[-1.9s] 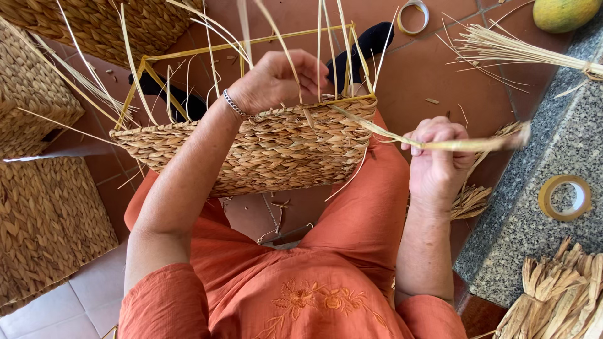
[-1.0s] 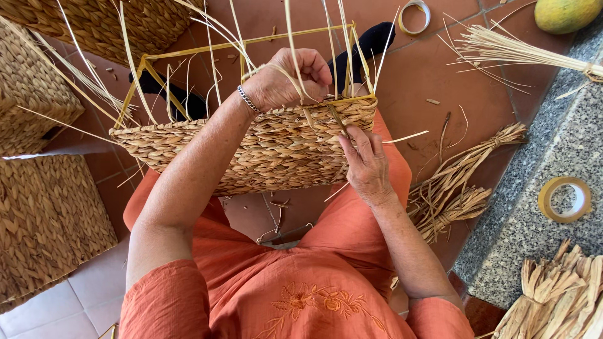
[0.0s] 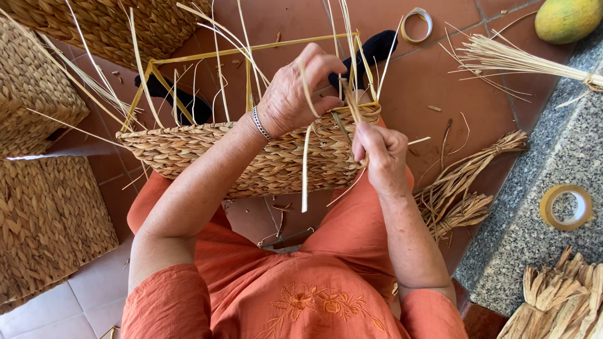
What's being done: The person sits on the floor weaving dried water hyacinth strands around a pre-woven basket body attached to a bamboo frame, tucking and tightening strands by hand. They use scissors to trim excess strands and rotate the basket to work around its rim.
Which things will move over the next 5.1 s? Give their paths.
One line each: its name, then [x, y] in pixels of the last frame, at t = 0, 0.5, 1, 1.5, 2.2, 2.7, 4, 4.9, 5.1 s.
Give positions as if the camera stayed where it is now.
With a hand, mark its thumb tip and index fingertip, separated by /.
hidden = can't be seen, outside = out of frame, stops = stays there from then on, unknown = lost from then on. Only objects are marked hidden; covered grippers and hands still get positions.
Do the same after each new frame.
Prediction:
dried water hyacinth strand: [354, 108] [331, 101] [330, 96] [330, 93] [329, 93] [364, 164] [375, 166] [332, 99] [328, 82]
left hand: [332, 101]/[337, 69] [328, 87]/[328, 83] [330, 105]/[333, 98] [332, 100]/[334, 98] [330, 108]/[328, 102] [326, 107]/[334, 103] [327, 109]/[341, 95] [324, 92]/[329, 81] [332, 75]/[330, 71]
right hand: [365, 125]/[360, 156] [339, 126]/[343, 114] [338, 134]/[338, 117] [337, 134]/[336, 113] [330, 118]/[342, 123] [385, 202]/[391, 202] [381, 161]/[376, 147] [369, 103]/[353, 112] [359, 117]/[360, 111]

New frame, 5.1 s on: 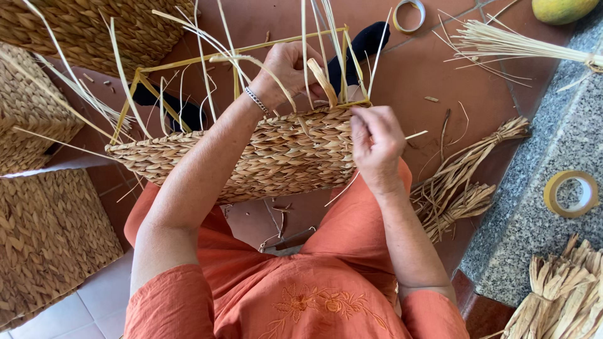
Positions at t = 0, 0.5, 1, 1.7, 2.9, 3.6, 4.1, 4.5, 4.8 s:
dried water hyacinth strand: [321, 80] [321, 87] [317, 87] [344, 133] [358, 120] [390, 127] [356, 64] [351, 102] [341, 77]
left hand: [325, 72]/[322, 68] [334, 102]/[337, 96] [325, 107]/[335, 103] [329, 93]/[336, 92] [337, 84]/[332, 104] [322, 49]/[336, 52] [341, 98]/[333, 46] [337, 81]/[336, 72] [335, 80]/[328, 75]
right hand: [354, 114]/[354, 108] [342, 131]/[340, 112] [339, 122]/[344, 114] [357, 156]/[363, 157] [364, 125]/[377, 136] [386, 132]/[365, 123] [375, 108]/[374, 110] [369, 104]/[364, 108] [347, 122]/[350, 111]

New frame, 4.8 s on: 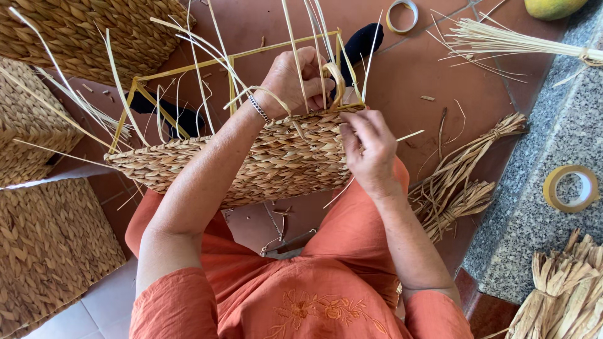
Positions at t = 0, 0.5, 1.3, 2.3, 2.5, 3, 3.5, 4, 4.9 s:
dried water hyacinth strand: [335, 79] [330, 83] [324, 83] [355, 140] [345, 128] [353, 130] [368, 119] [328, 66] [323, 83]
left hand: [330, 81]/[323, 77] [335, 98]/[333, 84] [329, 103]/[338, 94] [328, 112]/[329, 105] [326, 105]/[330, 99] [327, 119]/[329, 109] [322, 100]/[336, 97] [329, 87]/[335, 87] [314, 63]/[317, 38]
right hand: [343, 124]/[346, 112] [335, 131]/[335, 112] [331, 118]/[341, 115] [347, 155]/[362, 140] [338, 134]/[350, 134] [361, 144]/[365, 150] [374, 102]/[358, 96] [392, 71]/[355, 82] [353, 126]/[350, 107]

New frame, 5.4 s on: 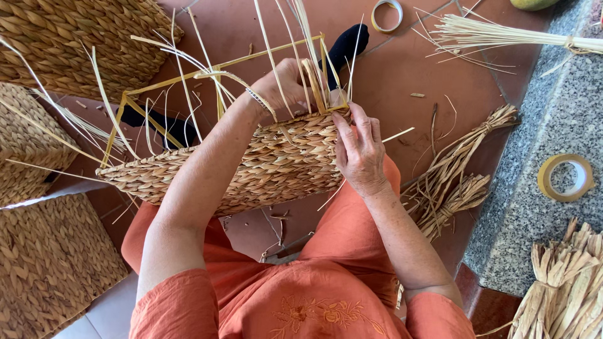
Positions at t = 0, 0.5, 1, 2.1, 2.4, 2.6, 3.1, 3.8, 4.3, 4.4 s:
dried water hyacinth strand: [313, 83] [315, 85] [317, 90] [367, 142] [363, 139] [348, 118] [365, 138] [331, 70] [318, 85] [323, 87]
left hand: [326, 99]/[326, 89] [330, 102]/[329, 97] [328, 108]/[332, 110] [326, 102]/[334, 104] [336, 88]/[335, 102] [333, 84]/[333, 98] [333, 87]/[332, 100] [329, 85]/[334, 86] [314, 62]/[313, 32] [309, 76]/[321, 44]
right hand: [342, 132]/[336, 112] [341, 134]/[336, 112] [341, 135]/[335, 115] [392, 164]/[395, 162] [364, 150]/[377, 136] [342, 126]/[358, 136] [366, 138]/[369, 154] [393, 63]/[350, 74] [341, 125]/[341, 111] [331, 131]/[340, 111]

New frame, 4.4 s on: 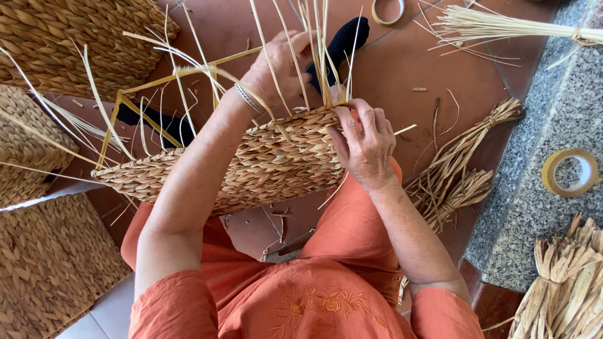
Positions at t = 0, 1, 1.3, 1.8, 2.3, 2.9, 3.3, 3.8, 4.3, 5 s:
dried water hyacinth strand: [322, 83] [325, 82] [325, 83] [327, 87] [349, 137] [340, 139] [381, 115] [356, 78] [331, 83] [328, 80]
left hand: [308, 72]/[320, 39] [338, 103]/[335, 92] [336, 102]/[339, 95] [338, 102]/[341, 87] [328, 99]/[339, 95] [326, 119]/[332, 102] [327, 117]/[332, 108] [340, 93]/[339, 93] [332, 59]/[328, 24] [329, 60]/[334, 68]
right hand: [331, 128]/[340, 108] [331, 130]/[335, 113] [334, 128]/[335, 111] [337, 110]/[345, 114] [355, 168]/[362, 167] [338, 143]/[342, 149] [394, 113]/[382, 125] [370, 70]/[349, 75] [344, 122]/[345, 111] [342, 126]/[338, 110]

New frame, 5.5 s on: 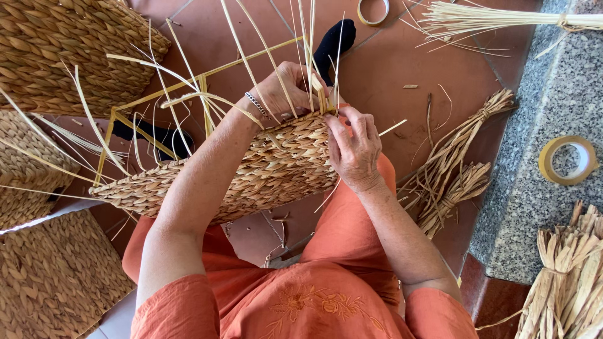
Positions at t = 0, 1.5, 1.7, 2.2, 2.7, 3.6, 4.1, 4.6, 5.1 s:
dried water hyacinth strand: [318, 89] [352, 132] [343, 126] [355, 130] [325, 74] [333, 96] [346, 116] [361, 101] [332, 110]
left hand: [326, 103]/[327, 97] [316, 107]/[325, 106] [309, 117]/[324, 105] [320, 123]/[319, 107] [323, 113]/[320, 100] [322, 114]/[323, 96] [323, 121]/[328, 113] [308, 109]/[319, 105] [309, 115]/[319, 111]
right hand: [333, 128]/[328, 115] [374, 148]/[377, 146] [355, 139]/[360, 126] [369, 132]/[367, 146] [330, 55]/[316, 73] [338, 103]/[337, 93] [351, 120]/[362, 124] [365, 106]/[360, 93] [333, 124]/[334, 114]

